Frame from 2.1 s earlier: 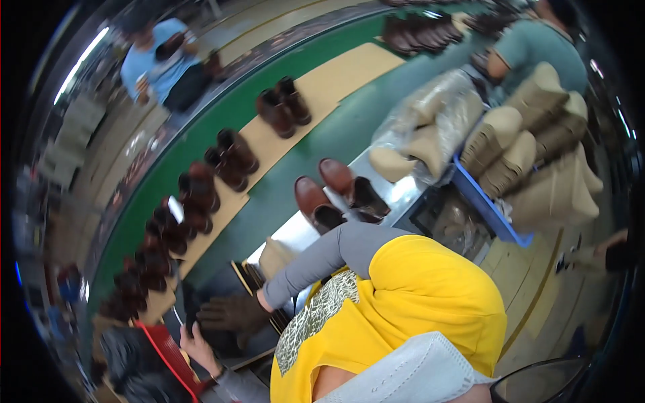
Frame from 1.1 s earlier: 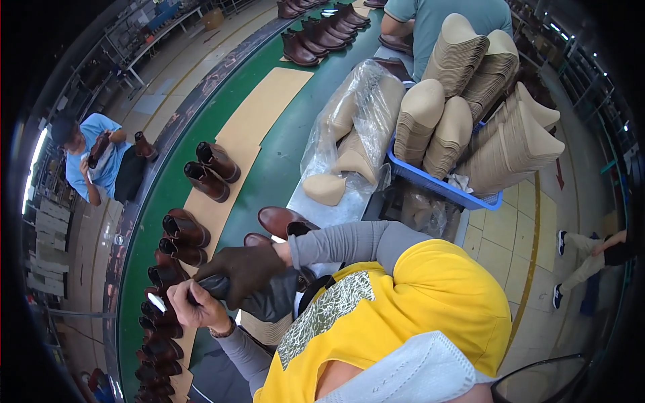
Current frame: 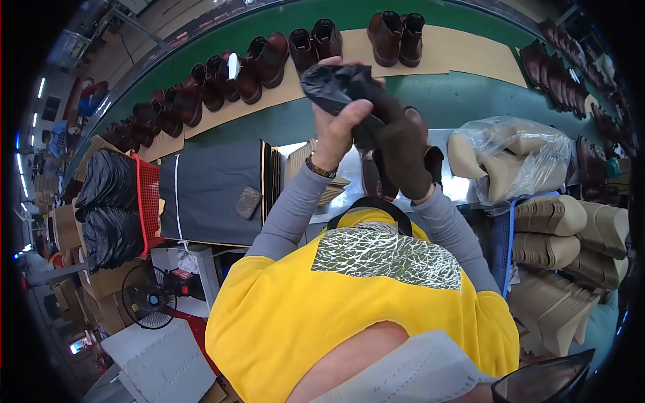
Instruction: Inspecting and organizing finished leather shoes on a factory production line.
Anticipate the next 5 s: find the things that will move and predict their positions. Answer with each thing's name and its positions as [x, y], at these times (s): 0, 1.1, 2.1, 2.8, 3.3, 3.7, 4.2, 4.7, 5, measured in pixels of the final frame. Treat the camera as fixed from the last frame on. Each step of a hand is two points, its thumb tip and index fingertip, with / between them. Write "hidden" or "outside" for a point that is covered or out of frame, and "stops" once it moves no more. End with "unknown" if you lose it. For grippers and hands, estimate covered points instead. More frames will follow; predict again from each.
brown leather ankle boot: [377, 176] [377, 176] [377, 176] [380, 163] [393, 159] [400, 169] [392, 154] [420, 152] [443, 158]
brown leather ankle boot: [427, 153] [427, 153] [424, 154] [424, 138] stops
shoe insert wrapped in black paper: [343, 96] [378, 93] [477, 120] [417, 176] hidden hidden hidden hidden hidden
left hand: [369, 104]/[340, 60] [327, 61]/[359, 52] [443, 148]/[439, 146] [402, 141]/[399, 136] [421, 170]/[422, 169] [412, 182]/[413, 180] [281, 159]/[342, 66] [281, 202]/[369, 47] [307, 156]/[365, 34]
right hand: [364, 127]/[366, 105] [401, 128]/[405, 107] [475, 153]/[475, 137] [428, 199]/[435, 183] [409, 197]/[413, 188] [399, 188]/[399, 179] [392, 163]/[391, 150] [360, 92]/[359, 74] [428, 171]/[428, 148]

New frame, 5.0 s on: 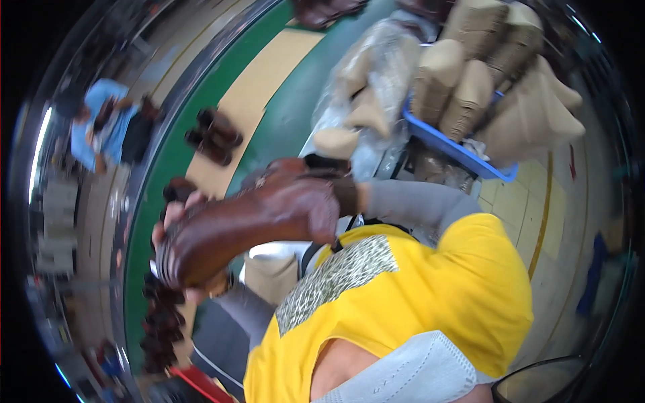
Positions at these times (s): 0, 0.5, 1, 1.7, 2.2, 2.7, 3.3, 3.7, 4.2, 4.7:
brown leather ankle boot: [247, 227] [271, 218] [297, 209] [301, 222] stops
beige cardboard shoe insert: hidden hidden [262, 280] [201, 326] [241, 335] [239, 337] [220, 342] [217, 339] [205, 288] [222, 273]
black tissue paper sheet: [234, 352] [234, 352] [234, 352] [234, 352] [234, 352] [234, 352] [235, 338] [221, 325] [208, 283] [234, 265]
small gray rectangular block: [252, 335] [252, 335] [252, 335] [262, 335] [268, 334] [250, 344] [258, 343] stops
left hand: [200, 309]/[152, 220] [215, 230]/[212, 192] [263, 211]/[268, 204] [209, 332]/[195, 339] [261, 351]/[247, 344] [260, 349]/[247, 348] [222, 361]/[216, 360] [234, 355]/[224, 352] [225, 309]/[209, 296] [195, 268]/[170, 284]
right hand: [289, 213]/[269, 203] [320, 226]/[301, 218] [355, 129]/[329, 123] [252, 299]/[222, 307] [273, 323]/[267, 333] [257, 332]/[250, 340] [239, 347]/[235, 348] [213, 309]/[205, 312] [208, 295]/[191, 283] [224, 284]/[210, 267]

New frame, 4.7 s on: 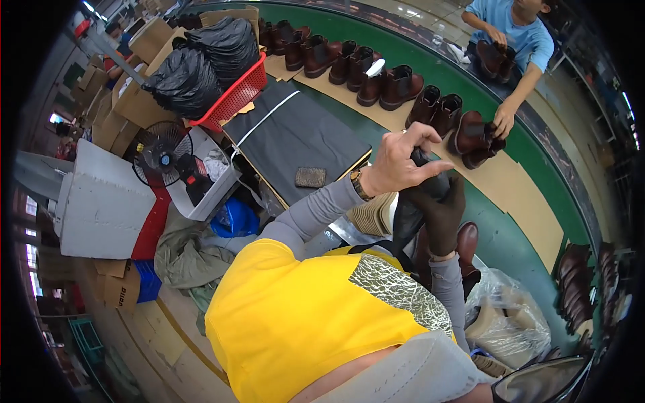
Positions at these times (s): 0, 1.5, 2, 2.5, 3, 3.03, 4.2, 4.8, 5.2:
brown leather ankle boot: [467, 257] [467, 257] [467, 257] [467, 257] [467, 257] [467, 257] [463, 257] [458, 256] [488, 234]
beige cardboard shoe insert: [425, 186] [447, 195] [472, 207] [483, 222] [493, 228] [493, 229] [470, 302] hidden hidden
black tissue paper sheet: [421, 193] [448, 198] [472, 207] [483, 222] [493, 228] [493, 229] [469, 303] hidden hidden
left hand: [447, 167]/[439, 133] [455, 188]/[474, 148] [488, 154]/[489, 168] [499, 200]/[491, 177] [506, 203]/[496, 190] [505, 205]/[495, 191] [434, 301]/[449, 284] [452, 281]/[470, 267] [489, 217]/[526, 177]
right hand: [416, 186]/[431, 173] [438, 213]/[442, 193] [473, 241]/[491, 225] [488, 245]/[497, 239] [482, 244]/[508, 242] [484, 245]/[506, 244] [482, 312]/[487, 312] [454, 267]/[461, 271] [485, 286]/[505, 279]

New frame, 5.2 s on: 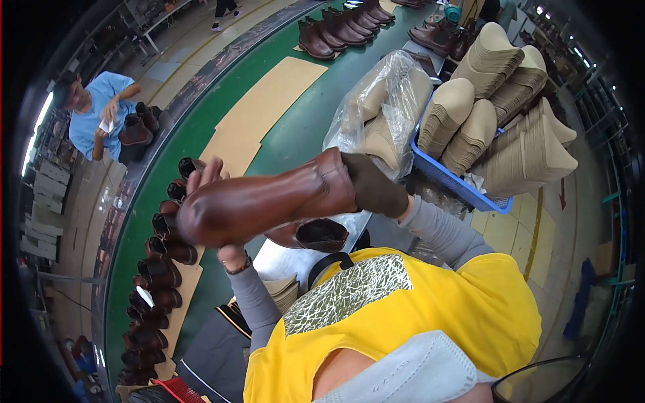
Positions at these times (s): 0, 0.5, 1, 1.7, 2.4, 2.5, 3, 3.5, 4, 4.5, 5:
brown leather ankle boot: [307, 234] [307, 234] [307, 234] [307, 234] [307, 234] [307, 234] [302, 232] [307, 229] [298, 227] [239, 124] [245, 117]
brown leather ankle boot: [267, 201] [255, 270] [235, 291] [240, 272] [268, 238] [276, 218] [311, 203] [314, 201] [311, 199] [266, 110] [251, 98]
left hand: [230, 250]/[193, 178] [272, 352]/[157, 293] [254, 378]/[135, 302] [227, 356]/[137, 266] [245, 310]/[172, 219] [259, 243]/[200, 193] [311, 238]/[295, 223] [307, 230]/[301, 212] [308, 223]/[292, 209] [294, 276]/[286, 272] [341, 290]/[337, 289]
right hand: [320, 206]/[313, 173] [299, 239]/[279, 221] [264, 246]/[247, 228] [274, 245]/[258, 231] [312, 217]/[297, 191] [316, 220]/[304, 195] [325, 211]/[326, 207] [350, 225]/[343, 215] [341, 240]/[336, 232] [239, 101]/[242, 97] [241, 111]/[236, 97]

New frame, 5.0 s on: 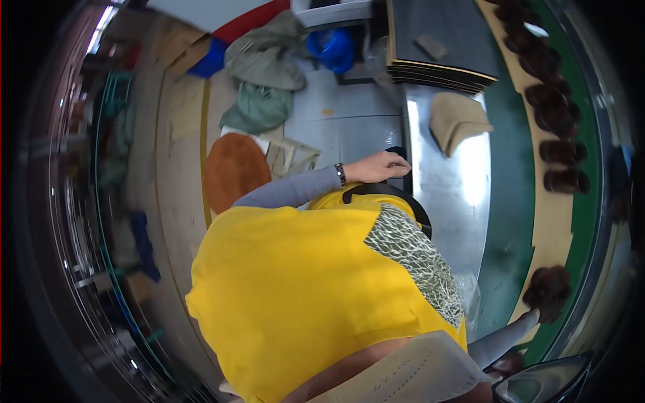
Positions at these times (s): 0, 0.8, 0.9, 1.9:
brown leather ankle boot: [546, 282] [532, 261] [532, 261] hidden
brown leather ankle boot: [546, 302] [521, 284] [521, 284] hidden
left hand: [406, 171]/[408, 167] [323, 118]/[326, 114] [321, 108]/[324, 104] outside
right hand: [552, 285]/[559, 296] [489, 163]/[515, 153] [481, 151]/[507, 140] [457, 13]/outside

